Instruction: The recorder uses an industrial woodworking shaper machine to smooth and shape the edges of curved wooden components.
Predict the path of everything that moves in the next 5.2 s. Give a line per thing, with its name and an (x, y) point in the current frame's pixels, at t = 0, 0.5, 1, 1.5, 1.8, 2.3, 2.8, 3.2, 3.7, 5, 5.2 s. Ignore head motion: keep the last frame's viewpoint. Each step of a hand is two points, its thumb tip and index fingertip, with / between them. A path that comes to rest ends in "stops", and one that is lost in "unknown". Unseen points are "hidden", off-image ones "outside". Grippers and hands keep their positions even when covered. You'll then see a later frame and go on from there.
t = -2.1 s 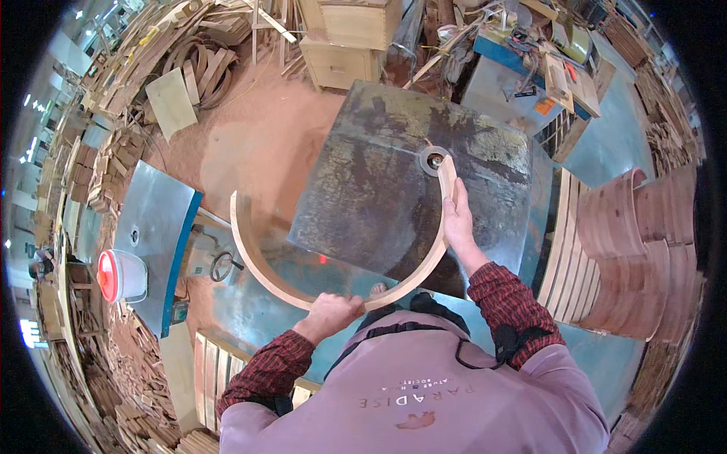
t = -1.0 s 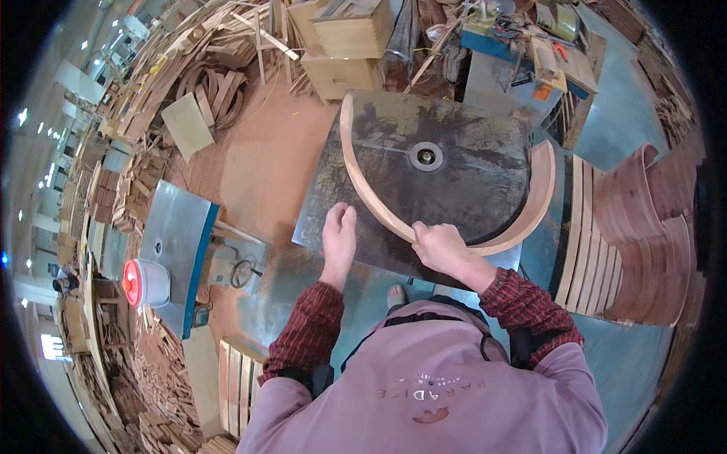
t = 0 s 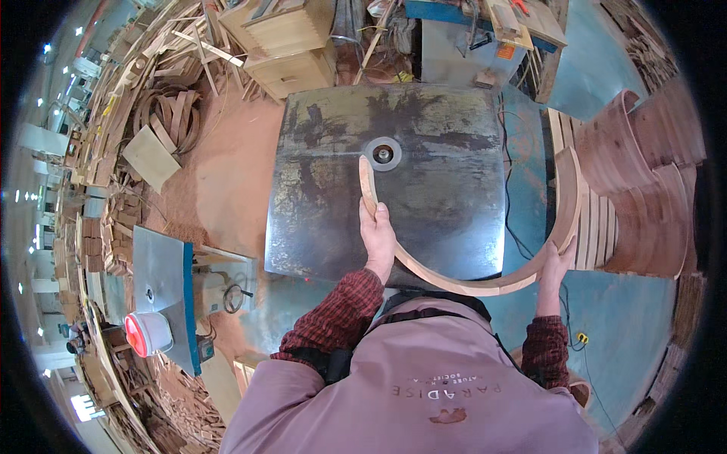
curved semicircular wooden piece: (477, 288) (487, 282) (487, 272) (489, 261) (487, 254) (481, 234) (463, 207) (440, 177) (376, 164) (372, 232) (379, 219)
left hand: (381, 205)/(370, 196) (385, 190)/(379, 182) (383, 183)/(378, 174) (384, 172)/(376, 164) (382, 163)/(375, 155) (376, 137)/(373, 133) (362, 108)/(360, 108) (334, 94)/(333, 97) (283, 114)/(285, 117) (368, 225)/(349, 204) (385, 229)/(371, 216)
right hand: (555, 241)/(572, 231) (554, 248)/(568, 229) (556, 239)/(569, 220) (556, 229)/(569, 212) (553, 224)/(568, 206) (547, 208)/(562, 192) (534, 183)/(544, 172) (509, 145)/(523, 135) (458, 105)/(471, 95) (386, 148)/(394, 123) (384, 144)/(391, 124)

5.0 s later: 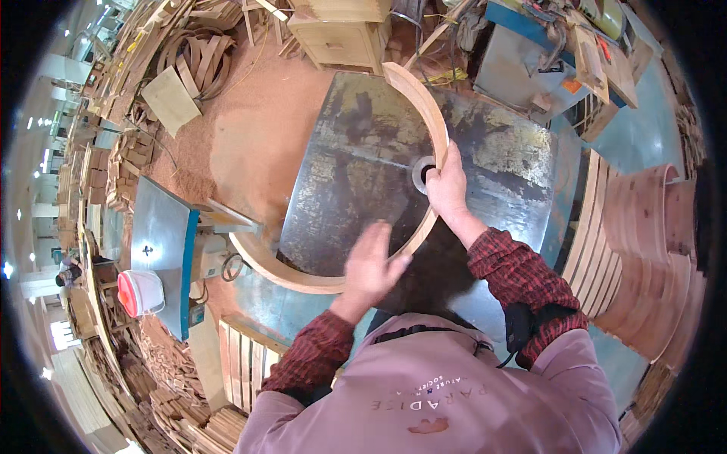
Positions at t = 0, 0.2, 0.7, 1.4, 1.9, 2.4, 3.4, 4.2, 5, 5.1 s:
curved semicircular wooden piece: (400, 255) (411, 247) (413, 251) (382, 301) (374, 310) (367, 324) (352, 345) (470, 209) (565, 266) (566, 261)
left hand: (399, 254)/(385, 227) (415, 260)/(403, 242) (412, 269)/(402, 262) (377, 312)/(370, 306) (369, 316)/(365, 314) (361, 332)/(362, 324) (349, 347)/(341, 344) (496, 373)/(505, 325) (511, 208)/(514, 184) (513, 205)/(515, 183)
right hand: (437, 168)/(452, 141) (437, 164)/(449, 142) (420, 102)/(421, 79) (441, 158)/(449, 129) (444, 169)/(454, 141) (448, 193)/(460, 163) (458, 215)/(473, 194) (550, 301)/(585, 274) (524, 374)/(528, 367) (523, 374)/(527, 366)

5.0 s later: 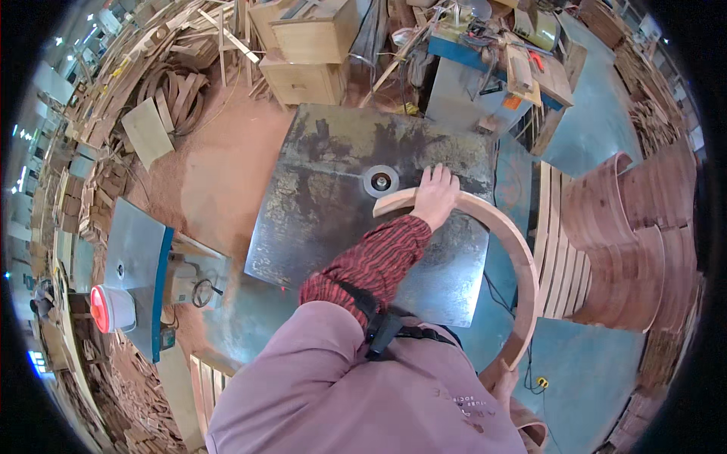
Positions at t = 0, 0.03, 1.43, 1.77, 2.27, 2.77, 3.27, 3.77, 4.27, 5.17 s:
curved semicircular wooden piece: (517, 247) (516, 243) (514, 229) (512, 240) (494, 229) (466, 211) (435, 199) (411, 191) (421, 195) (381, 180)
left hand: (454, 202)/(453, 180) (456, 200)/(454, 180) (436, 179)/(433, 166) (411, 179)/(410, 163) (381, 187)/(374, 172) (341, 195)/(331, 188) (306, 207)/(295, 204) (286, 213)/(268, 211) (284, 212)/(263, 203) (269, 229)/(252, 233)
right hand: (503, 364)/(506, 357) (502, 364)/(505, 356) (494, 348)/(506, 334) (498, 334)/(505, 324) (505, 321)/(503, 313) (499, 297)/(497, 290) (484, 275)/(482, 271) (465, 251)/(464, 251) (470, 288)/(484, 272) (468, 261)/(474, 244)

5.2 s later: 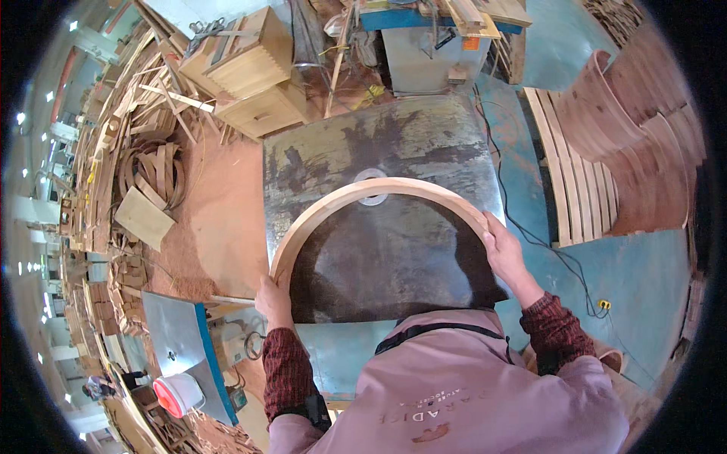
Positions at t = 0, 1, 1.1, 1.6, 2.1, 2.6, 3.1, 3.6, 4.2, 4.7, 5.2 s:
curved semicircular wooden piece: (369, 186) (256, 222) (243, 222) (224, 224) (218, 134) (255, 30) (528, 168) (535, 178) (525, 159) (520, 174) (494, 179)
left hand: (285, 274)/(271, 284) (248, 317)/(246, 331) (242, 312)/(240, 325) (240, 315)/(240, 327) (266, 250)/(277, 250) (388, 163)/(394, 164) (455, 198)/(456, 176) (437, 153)/(432, 134) (430, 142)/(426, 137) (409, 162)/(402, 154) (376, 185)/(368, 174)
right hand: (488, 234)/(488, 213) (361, 189)/(356, 171) (343, 181)/(338, 165) (324, 158)/(331, 150) (321, 265)/(321, 263) (419, 238)/(399, 223) (550, 295)/(551, 283) (552, 315)/(554, 303) (557, 300)/(556, 289) (549, 303)/(549, 290) (552, 288)/(540, 287)

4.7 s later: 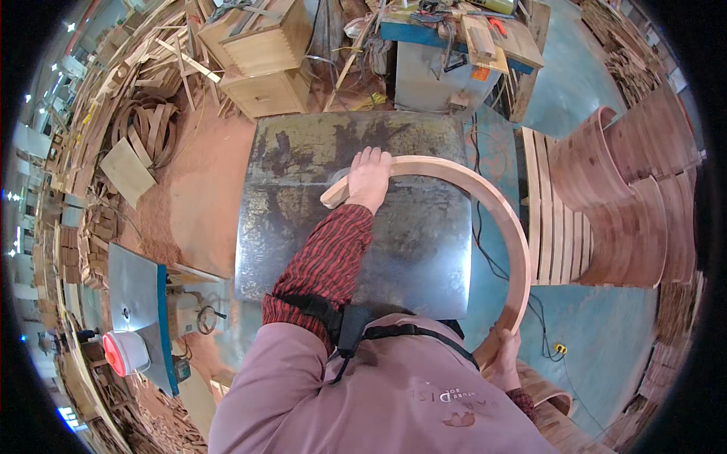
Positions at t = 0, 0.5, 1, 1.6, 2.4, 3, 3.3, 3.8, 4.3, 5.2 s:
curved semicircular wooden piece: (494, 202) (468, 202) (433, 195) (380, 184) (346, 184) (330, 184) (343, 185) (329, 186) (293, 190) (216, 206)
left hand: (390, 169)/(386, 160) (354, 184)/(349, 172) (318, 199)/(310, 194) (287, 219)/(277, 215) (260, 241)/(252, 239) (249, 252)/(238, 252) (257, 230)/(246, 233) (249, 246)/(238, 254) (235, 266)/(227, 277) (204, 282)/(201, 294)
right hand: (502, 331)/(504, 320) (507, 317)/(496, 315) (496, 305)/(487, 307) (484, 282)/(482, 286) (468, 252)/(471, 255) (452, 239)/(460, 227) (463, 276)/(470, 256) (455, 248)/(457, 233) (430, 225)/(430, 210) (336, 174)/(332, 158)

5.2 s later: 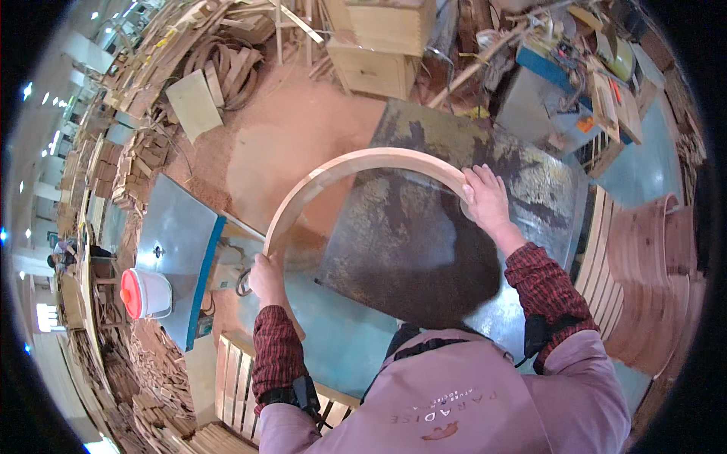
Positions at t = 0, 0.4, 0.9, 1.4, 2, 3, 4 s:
curved semicircular wooden piece: (324, 176) (285, 161) (313, 235) (489, 318) (584, 410) (596, 420) (548, 437)
left hand: (275, 252)/(266, 264) (252, 255)/(248, 264) (233, 294)/(227, 290) (352, 249)/(326, 220) (600, 400)/(605, 372) (594, 440)/(588, 438) (562, 438)/(563, 437)
right hand: (468, 188)/(468, 170) (440, 153)/(442, 155) (411, 204)/(416, 218) (555, 316)/(541, 333) (583, 425)/(569, 423) (542, 434)/(543, 425) (516, 452)/(505, 453)

